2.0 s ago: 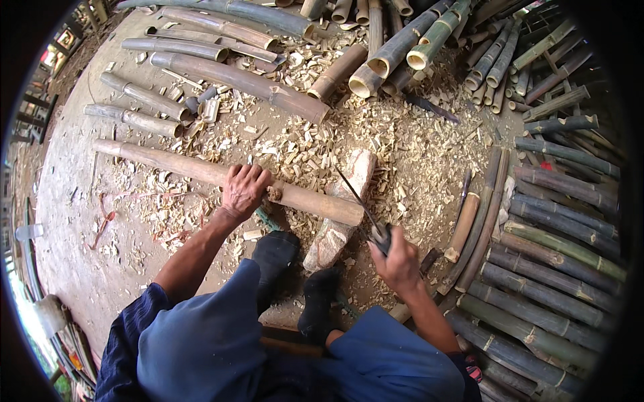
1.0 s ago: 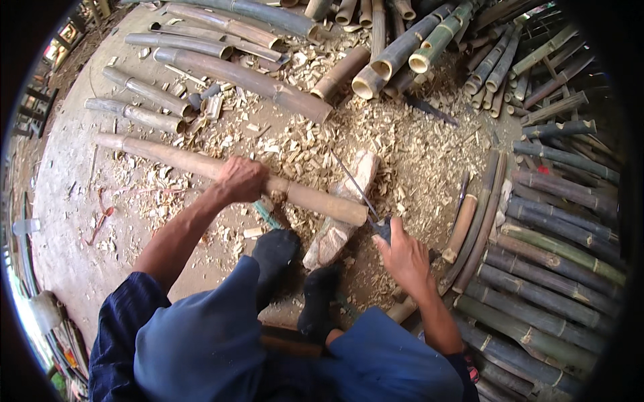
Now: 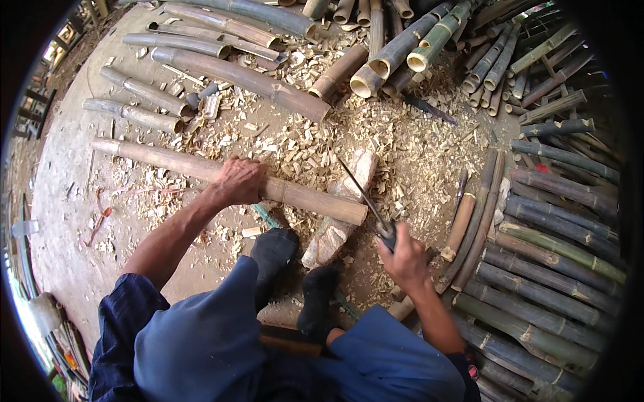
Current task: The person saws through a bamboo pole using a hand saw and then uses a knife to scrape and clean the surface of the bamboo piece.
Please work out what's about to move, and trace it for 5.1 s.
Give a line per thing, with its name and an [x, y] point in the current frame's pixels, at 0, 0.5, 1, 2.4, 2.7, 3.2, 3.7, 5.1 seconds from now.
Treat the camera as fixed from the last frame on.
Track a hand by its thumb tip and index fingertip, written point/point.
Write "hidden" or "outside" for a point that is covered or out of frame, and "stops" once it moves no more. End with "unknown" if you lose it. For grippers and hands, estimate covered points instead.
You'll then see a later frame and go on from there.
tan bamboo pole: [213, 172] [213, 174] [208, 175] [221, 176] [197, 145] outside [602, 246] [589, 222]
long knife with black handle: [370, 205] [368, 209] [363, 200] [399, 242] [428, 270] [506, 325] [482, 251] [407, 212]
left hand: [255, 189]/[257, 178] [260, 188]/[260, 177] [255, 188]/[256, 179] [162, 157]/[165, 155] [153, 114]/[164, 100] unknown
right hand: [376, 237]/[389, 229] [378, 234]/[393, 227] [376, 234]/[390, 225] [385, 276]/[391, 271] [404, 303]/[419, 292] [476, 353]/[490, 334] [437, 293]/[450, 276] [388, 247]/[379, 250]

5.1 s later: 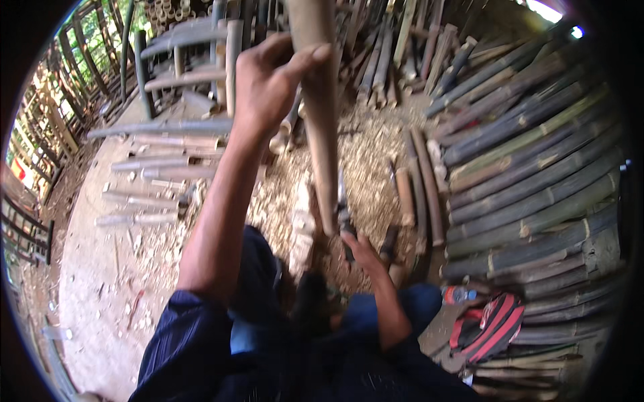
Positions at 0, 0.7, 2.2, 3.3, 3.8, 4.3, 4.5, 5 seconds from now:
tan bamboo pole: [319, 116] [305, 124] [266, 135] [254, 149] [253, 140] [230, 145] [223, 162] [230, 159]
long knife with black handle: [343, 206] [356, 195] [342, 243] [361, 208] [333, 239] [349, 230] [335, 229] [314, 218]
left hand: [326, 54]/[315, 46] [295, 62]/[291, 61] [262, 86]/[254, 76] [213, 102]/[216, 80] [227, 93]/[223, 78] [172, 97]/[189, 85] [174, 101]/[185, 99] [184, 105]/[189, 106]
right hand: [343, 235]/[342, 243] [352, 230]/[352, 235] [339, 253]/[350, 249] [341, 247]/[353, 237] [330, 248]/[340, 243] [338, 256]/[348, 253] [331, 254]/[345, 243] [313, 238]/[327, 229]

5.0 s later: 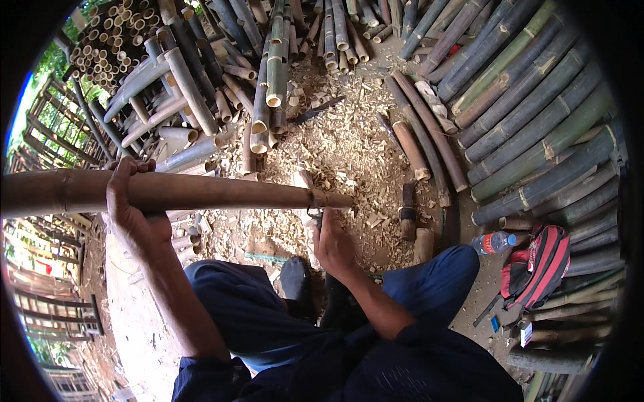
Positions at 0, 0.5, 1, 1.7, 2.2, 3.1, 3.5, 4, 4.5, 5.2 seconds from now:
tan bamboo pole: [186, 192] [187, 190] [186, 175] [196, 175] [192, 174] [181, 178] [190, 180] [182, 180] [187, 173] [195, 172]
long knife with black handle: [314, 204] [320, 210] [340, 204] [329, 210] [320, 202] [335, 206] [322, 207] [320, 213] [339, 211] [330, 210]
left hand: [120, 169]/[128, 164] [119, 161]/[123, 160] [123, 155]/[125, 147] [120, 161]/[117, 156] [114, 164]/[114, 154] [111, 160]/[126, 152] [116, 157]/[119, 153] [107, 170]/[109, 161] [114, 162]/[110, 155] [102, 171]/[114, 143]
right hand: [319, 226]/[332, 211] [316, 233]/[330, 215] [334, 221]/[347, 204] [328, 229]/[345, 208] [321, 231]/[335, 211] [332, 222]/[345, 207] [320, 229]/[334, 210] [317, 227]/[330, 206] [332, 229]/[347, 215] [327, 229]/[342, 208]

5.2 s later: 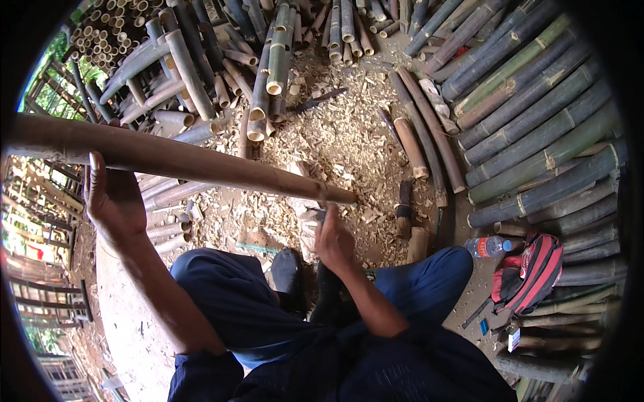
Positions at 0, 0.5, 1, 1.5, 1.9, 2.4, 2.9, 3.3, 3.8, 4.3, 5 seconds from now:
tan bamboo pole: [186, 161] [187, 169] [181, 174] [163, 177] [191, 162] [302, 175] [325, 168] [319, 153] [325, 154] stops
long knife with black handle: [323, 205] [318, 200] [326, 207] [350, 194] [529, 162] [401, 202] [372, 194] [342, 177] [301, 208] [329, 175] [309, 206]
left hand: [90, 158]/[103, 128] [85, 181]/[105, 127] [87, 195]/[105, 132] [101, 173]/[108, 137] [123, 174]/[136, 169] [308, 211]/[317, 211] [274, 273]/[263, 265] [297, 239]/[288, 231] [304, 245]/[288, 241] [307, 247]/[291, 242] [313, 253]/[300, 247]
right hand: [319, 224]/[335, 203] [318, 230]/[332, 208] [326, 225]/[338, 205] [345, 220]/[354, 214] [514, 201]/[519, 185] [401, 234]/[407, 228] [374, 212]/[371, 221] [346, 193]/[347, 202] [325, 215]/[333, 208] [341, 187]/[353, 189] [331, 204]/[341, 200]

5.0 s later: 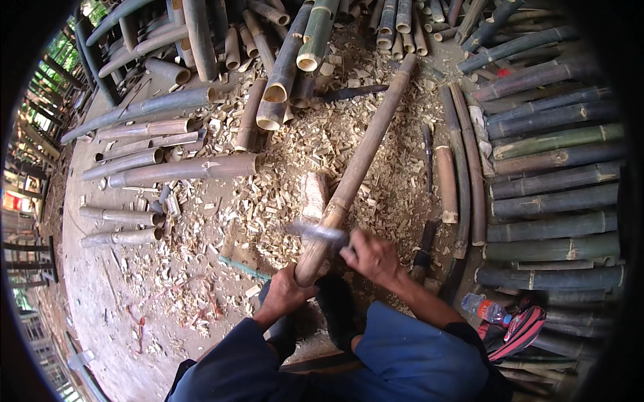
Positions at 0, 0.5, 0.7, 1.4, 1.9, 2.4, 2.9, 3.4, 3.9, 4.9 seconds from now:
long knife with black handle: [322, 233] [330, 226] [391, 183] [366, 194] [328, 228] [338, 216] [368, 202] [320, 247] [364, 222] [312, 249]
left hand: [316, 290]/[299, 275] [319, 292]/[307, 278] [322, 295]/[313, 281] [316, 291]/[299, 275] [313, 287]/[299, 273] [319, 287]/[303, 271] [322, 291]/[310, 271] [326, 296]/[317, 278] [326, 302]/[322, 283] [314, 295]/[306, 283]
right hand: [350, 239]/[362, 234] [350, 244]/[361, 239] [395, 201]/[396, 209] [369, 223]/[383, 224] [349, 249]/[362, 240] [355, 239]/[364, 232] [368, 218]/[372, 214] [355, 250]/[362, 242] [363, 234]/[371, 225] [343, 257]/[356, 250]

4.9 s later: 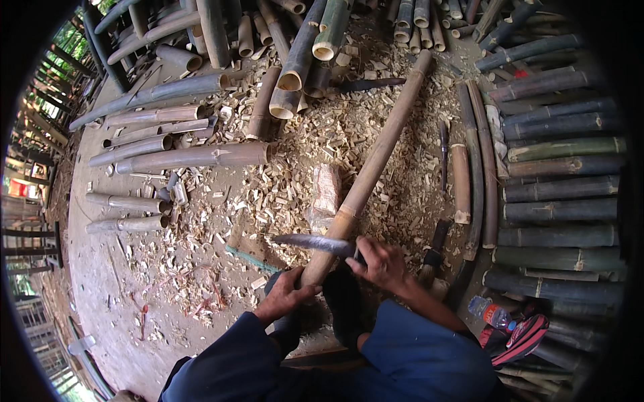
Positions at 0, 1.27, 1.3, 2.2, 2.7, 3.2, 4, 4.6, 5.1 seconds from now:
tan bamboo pole: [373, 166] [379, 171] [378, 171] [384, 171] [406, 145] [255, 130] [229, 241] [221, 236] [225, 232]
long knife with black handle: [322, 243] [356, 215] [371, 212] [406, 204] [407, 216] [407, 216] [403, 206] [417, 207] [365, 206]
left hand: [322, 291]/[314, 277] [315, 298]/[322, 290] [315, 298]/[322, 290] [325, 303]/[324, 280] [333, 317]/[334, 273] [281, 230]/[280, 187] [245, 237]/[244, 238] [226, 234]/[233, 235] [274, 236]/[277, 221]
right hand: [353, 252]/[367, 245] [368, 239]/[379, 234] [373, 232]/[385, 228] [402, 222]/[416, 219] [349, 263]/[349, 235] [373, 282]/[359, 247] [407, 237]/[419, 229] [414, 231]/[421, 220] [390, 241]/[396, 222]

